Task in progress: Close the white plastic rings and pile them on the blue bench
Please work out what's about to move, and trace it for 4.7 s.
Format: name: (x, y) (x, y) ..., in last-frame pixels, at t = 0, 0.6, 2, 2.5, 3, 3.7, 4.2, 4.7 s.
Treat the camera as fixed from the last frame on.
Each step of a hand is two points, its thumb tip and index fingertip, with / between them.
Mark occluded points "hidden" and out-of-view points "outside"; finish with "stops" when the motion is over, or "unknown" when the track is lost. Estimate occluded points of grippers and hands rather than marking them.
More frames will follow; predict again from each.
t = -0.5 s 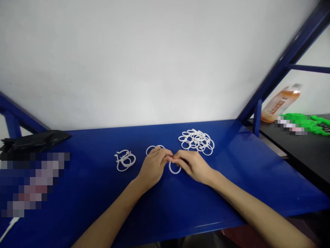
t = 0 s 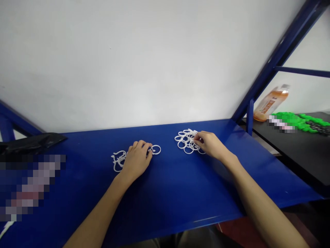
white plastic ring: (156, 149) (159, 152) (167, 168) (186, 141) hidden hidden hidden hidden
white plastic ring: (147, 151) (147, 151) hidden hidden (160, 160) (168, 160) (170, 170) (197, 134)
left hand: (151, 150)/(152, 147) (153, 151)/(155, 153) (162, 158)/(167, 163) (159, 151)/(158, 146) (158, 154)/(158, 154) (168, 157)/(161, 156) (164, 163)/(164, 165) (146, 149)/(139, 145)
right hand: (195, 140)/(195, 142) (182, 145)/(180, 145) (169, 162)/(172, 168) (184, 139)/(182, 141) (189, 134)/(189, 136) (170, 157)/(168, 152) (169, 166)/(168, 169) (197, 132)/(194, 133)

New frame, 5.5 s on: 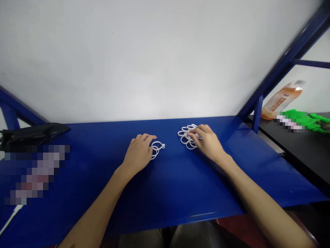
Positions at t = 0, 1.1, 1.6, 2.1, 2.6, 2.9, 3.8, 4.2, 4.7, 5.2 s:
white plastic ring: (157, 145) (169, 152) (170, 147) (173, 151) (173, 151) (173, 155) (203, 130) hidden hidden hidden
white plastic ring: hidden hidden hidden hidden hidden hidden (155, 151) (163, 149) (174, 152) (174, 159)
left hand: (148, 146)/(156, 139) (171, 158)/(173, 147) (169, 147)/(170, 142) (171, 147)/(172, 142) (171, 146)/(166, 150) (170, 149)/(164, 147) (154, 148)/(157, 146) (161, 144)/(161, 145) (173, 155)/(173, 147) (169, 151)/(172, 154)
right hand: (190, 134)/(189, 135) (177, 151)/(172, 148) (175, 150)/(172, 145) (177, 147)/(174, 145) (177, 150)/(173, 147) (175, 151)/(175, 153) (199, 126)/(198, 124) (190, 132)/(189, 129) (178, 147)/(176, 146) (175, 153)/(173, 153)

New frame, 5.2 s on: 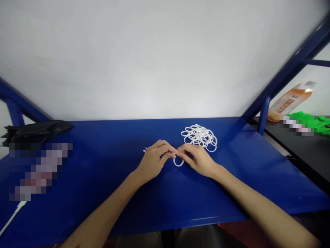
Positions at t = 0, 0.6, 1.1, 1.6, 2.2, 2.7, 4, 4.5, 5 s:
white plastic ring: (178, 160) (179, 161) (201, 131) hidden hidden hidden hidden hidden hidden
white plastic ring: hidden hidden (162, 153) (169, 159) (182, 150) (178, 162) (207, 129) hidden hidden
white plastic ring: hidden hidden hidden hidden hidden hidden (167, 161) (174, 154) (178, 163)
left hand: (173, 151)/(176, 155) (170, 152)/(172, 154) (166, 155)/(163, 149) (172, 153)/(174, 155) (174, 151)/(175, 146) (170, 150)/(174, 155) (172, 171)/(170, 151) (177, 160)/(177, 146) (173, 153)/(173, 155)
right hand: (179, 154)/(177, 154) (179, 158)/(175, 159) (197, 130)/(194, 129) (188, 141)/(185, 137) (185, 147)/(182, 141) (177, 157)/(178, 160) (204, 124)/(204, 127) (177, 152)/(176, 151) (176, 157)/(175, 160)

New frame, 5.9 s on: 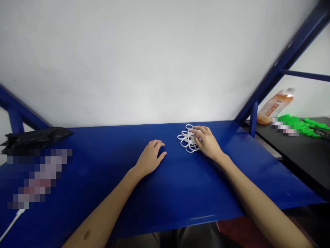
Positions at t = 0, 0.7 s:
right hand: (195, 136)/(189, 131) (187, 139)/(187, 131)

